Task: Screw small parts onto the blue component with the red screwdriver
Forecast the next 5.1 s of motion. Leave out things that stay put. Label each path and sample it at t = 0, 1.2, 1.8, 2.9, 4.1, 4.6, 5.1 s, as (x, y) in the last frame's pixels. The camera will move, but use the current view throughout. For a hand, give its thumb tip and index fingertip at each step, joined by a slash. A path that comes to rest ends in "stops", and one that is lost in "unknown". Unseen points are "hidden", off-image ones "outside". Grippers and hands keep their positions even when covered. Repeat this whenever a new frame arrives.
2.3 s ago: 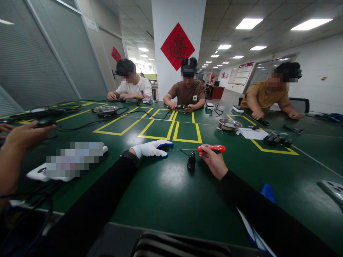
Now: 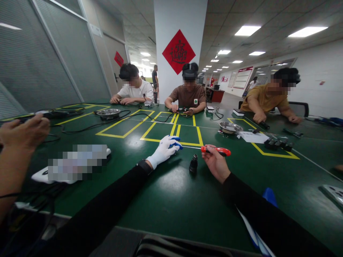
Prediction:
red and black screwdriver: (213, 150) (205, 164) stops
left hand: (179, 147)/(181, 148) (187, 147)/(190, 151) (194, 154)/(196, 157) (195, 169)/(196, 152) (195, 169)/(197, 154) (195, 169)/(197, 154) (199, 170)/(199, 152)
right hand: (208, 147)/(208, 147) (210, 152)/(202, 148) (198, 159)/(198, 160) (198, 164)/(197, 166) (197, 165)/(197, 167) (197, 166)/(196, 167) (209, 160)/(200, 162)

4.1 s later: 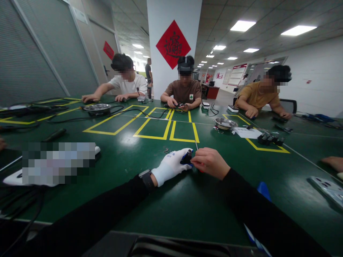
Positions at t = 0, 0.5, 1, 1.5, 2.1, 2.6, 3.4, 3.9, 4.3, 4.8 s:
red and black screwdriver: (202, 161) (202, 161) (202, 161) (206, 161) (247, 139) (227, 149) (224, 141) (224, 138) (227, 143) (225, 141)
right hand: (193, 162)/(193, 163) (193, 163)/(192, 164) (205, 156)/(196, 158) (204, 156)/(200, 158) (227, 144)/(219, 144) (209, 153)/(207, 151) (211, 148)/(209, 139) (212, 144)/(211, 134) (207, 147)/(209, 145) (206, 146)/(206, 144)

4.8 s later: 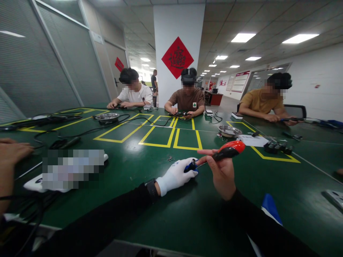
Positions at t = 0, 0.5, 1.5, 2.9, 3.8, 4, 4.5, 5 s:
right hand: (208, 156)/(208, 153) (207, 159)/(210, 152) (210, 160)/(208, 152) (209, 159)/(208, 152) (210, 159)/(208, 148) (205, 161)/(201, 157) (206, 162)/(200, 164) (207, 161)/(201, 159)

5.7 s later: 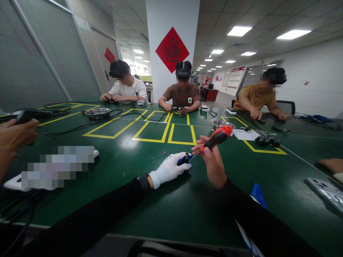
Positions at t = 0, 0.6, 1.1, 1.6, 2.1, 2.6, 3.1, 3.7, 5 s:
red and black screwdriver: (213, 141) (213, 141) (210, 141) (217, 146) (219, 148) (218, 146) (222, 148) (237, 146) (225, 149)
left hand: (191, 165)/(190, 162) (191, 164)/(191, 161) (191, 164)/(190, 163) (191, 164)/(190, 163) (191, 164)/(191, 161) (191, 168)/(191, 158) (192, 165)/(190, 163) (169, 146)/(170, 132) (123, 247)/(118, 218)
right hand: (206, 147)/(203, 138) (202, 148)/(198, 143) (200, 150)/(199, 140) (205, 150)/(203, 145) (202, 152)/(199, 150) (202, 151)/(199, 150) (204, 151)/(201, 150) (226, 143)/(220, 145) (222, 145)/(215, 149)

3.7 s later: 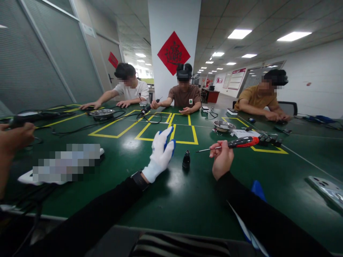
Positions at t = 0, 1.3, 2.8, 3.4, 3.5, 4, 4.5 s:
red and black screwdriver: (236, 143) (225, 147) (221, 150) (220, 153) (221, 152) (219, 150) (217, 144)
left hand: (171, 143)/(172, 130) (129, 233)/(127, 203) (195, 169)/(189, 139) (190, 165)/(192, 150) (191, 165)/(192, 151) (192, 165)/(192, 152) (192, 163)/(194, 158)
right hand: (226, 141)/(220, 143) (222, 142)/(216, 147) (206, 152)/(203, 152) (204, 153)/(201, 153) (204, 153)/(201, 153) (203, 152)/(201, 153) (201, 148)/(203, 145)

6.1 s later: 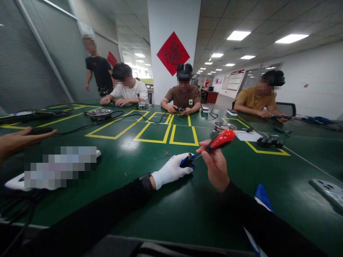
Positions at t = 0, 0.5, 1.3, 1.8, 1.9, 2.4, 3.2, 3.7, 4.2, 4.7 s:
red and black screwdriver: (215, 143) (224, 150) (214, 141) (223, 147) (223, 145) (224, 146) (224, 147) (220, 147) (213, 152) (217, 147)
left hand: (193, 169)/(194, 159) (193, 170)/(194, 157) (193, 167)/(193, 166) (193, 168)/(194, 161) (193, 169)/(194, 161) (194, 169)/(193, 164) (193, 169)/(194, 161) (194, 167)/(192, 167) stops
right hand: (204, 152)/(202, 144) (206, 152)/(205, 152) (205, 149)/(203, 144) (212, 147)/(210, 143) (211, 147)/(210, 144) (213, 148)/(211, 145) (211, 150)/(209, 147) (203, 150)/(206, 149) (200, 158)/(203, 150) (207, 153)/(204, 144)

